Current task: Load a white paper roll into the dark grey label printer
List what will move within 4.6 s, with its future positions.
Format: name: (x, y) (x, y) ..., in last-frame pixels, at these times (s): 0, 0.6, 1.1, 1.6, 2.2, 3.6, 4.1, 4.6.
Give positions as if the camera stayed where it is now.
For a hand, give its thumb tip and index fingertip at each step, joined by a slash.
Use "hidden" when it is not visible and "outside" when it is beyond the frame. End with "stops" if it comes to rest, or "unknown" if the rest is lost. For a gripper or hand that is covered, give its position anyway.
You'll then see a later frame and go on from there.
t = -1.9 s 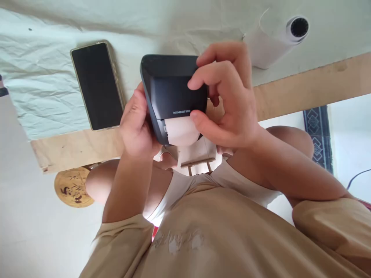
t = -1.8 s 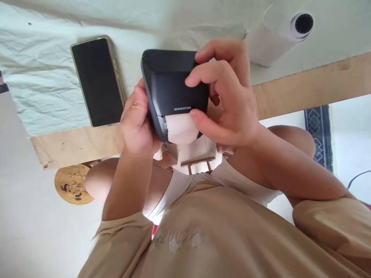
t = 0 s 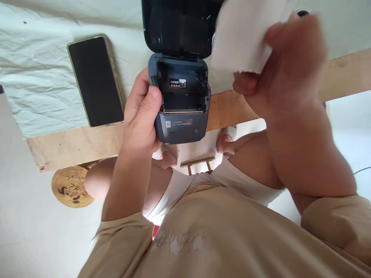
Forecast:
white paper roll with narrow core: (246, 42) (237, 56) stops
white paper roll with wide black core: (302, 13) (302, 13) (280, 31) (286, 29) (294, 20) (286, 33) (245, 47) (187, 67)
right hand: (251, 45)/(235, 33) (225, 81)/(227, 41) (270, 58)/(282, 6) (277, 59)/outside (300, 1)/(302, 2) (289, 20)/(285, 8) unknown

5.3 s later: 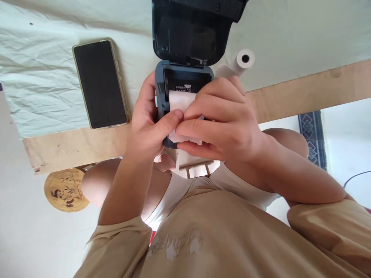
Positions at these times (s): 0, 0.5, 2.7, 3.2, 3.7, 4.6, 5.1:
dark grey label printer: (182, 99) (184, 100) (183, 102) (181, 98) (181, 98) (186, 100) (191, 106)
white paper roll with wide black core: (184, 103) (188, 106) hidden hidden hidden (190, 98) (254, 68)
left hand: (181, 112)/(174, 78) (183, 126)/(168, 65) (173, 108)/(173, 77) (141, 83)/(172, 75) (146, 88)/(165, 64) (157, 95)/(173, 70) unknown
right hand: (186, 137)/(184, 133) (228, 59)/(234, 5) unknown

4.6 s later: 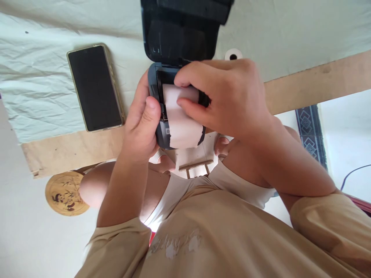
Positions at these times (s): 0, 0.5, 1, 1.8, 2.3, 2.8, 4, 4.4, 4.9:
dark grey label printer: (177, 100) (181, 105) (186, 110) (175, 99) stops
white paper roll with narrow core: (233, 56) (233, 56) (233, 56) (223, 68) (254, 40) (177, 81) (175, 101) stops
white paper roll with wide black core: (181, 98) (242, 67) (315, 29) (271, 47) stops

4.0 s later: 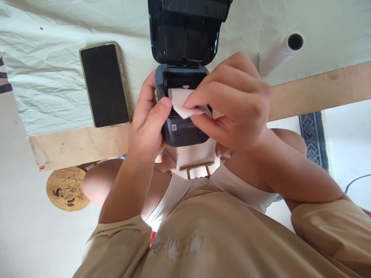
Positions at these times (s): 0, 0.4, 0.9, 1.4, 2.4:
left hand: (162, 99)/(172, 75) (186, 118)/(173, 75) (183, 116)/(172, 75) (188, 123)/(174, 73) (180, 114)/(174, 80)
right hand: (201, 99)/(191, 109) (190, 128)/(193, 122) (196, 123)/(192, 115) (236, 57)/(241, 3) (206, 111)/(194, 67)

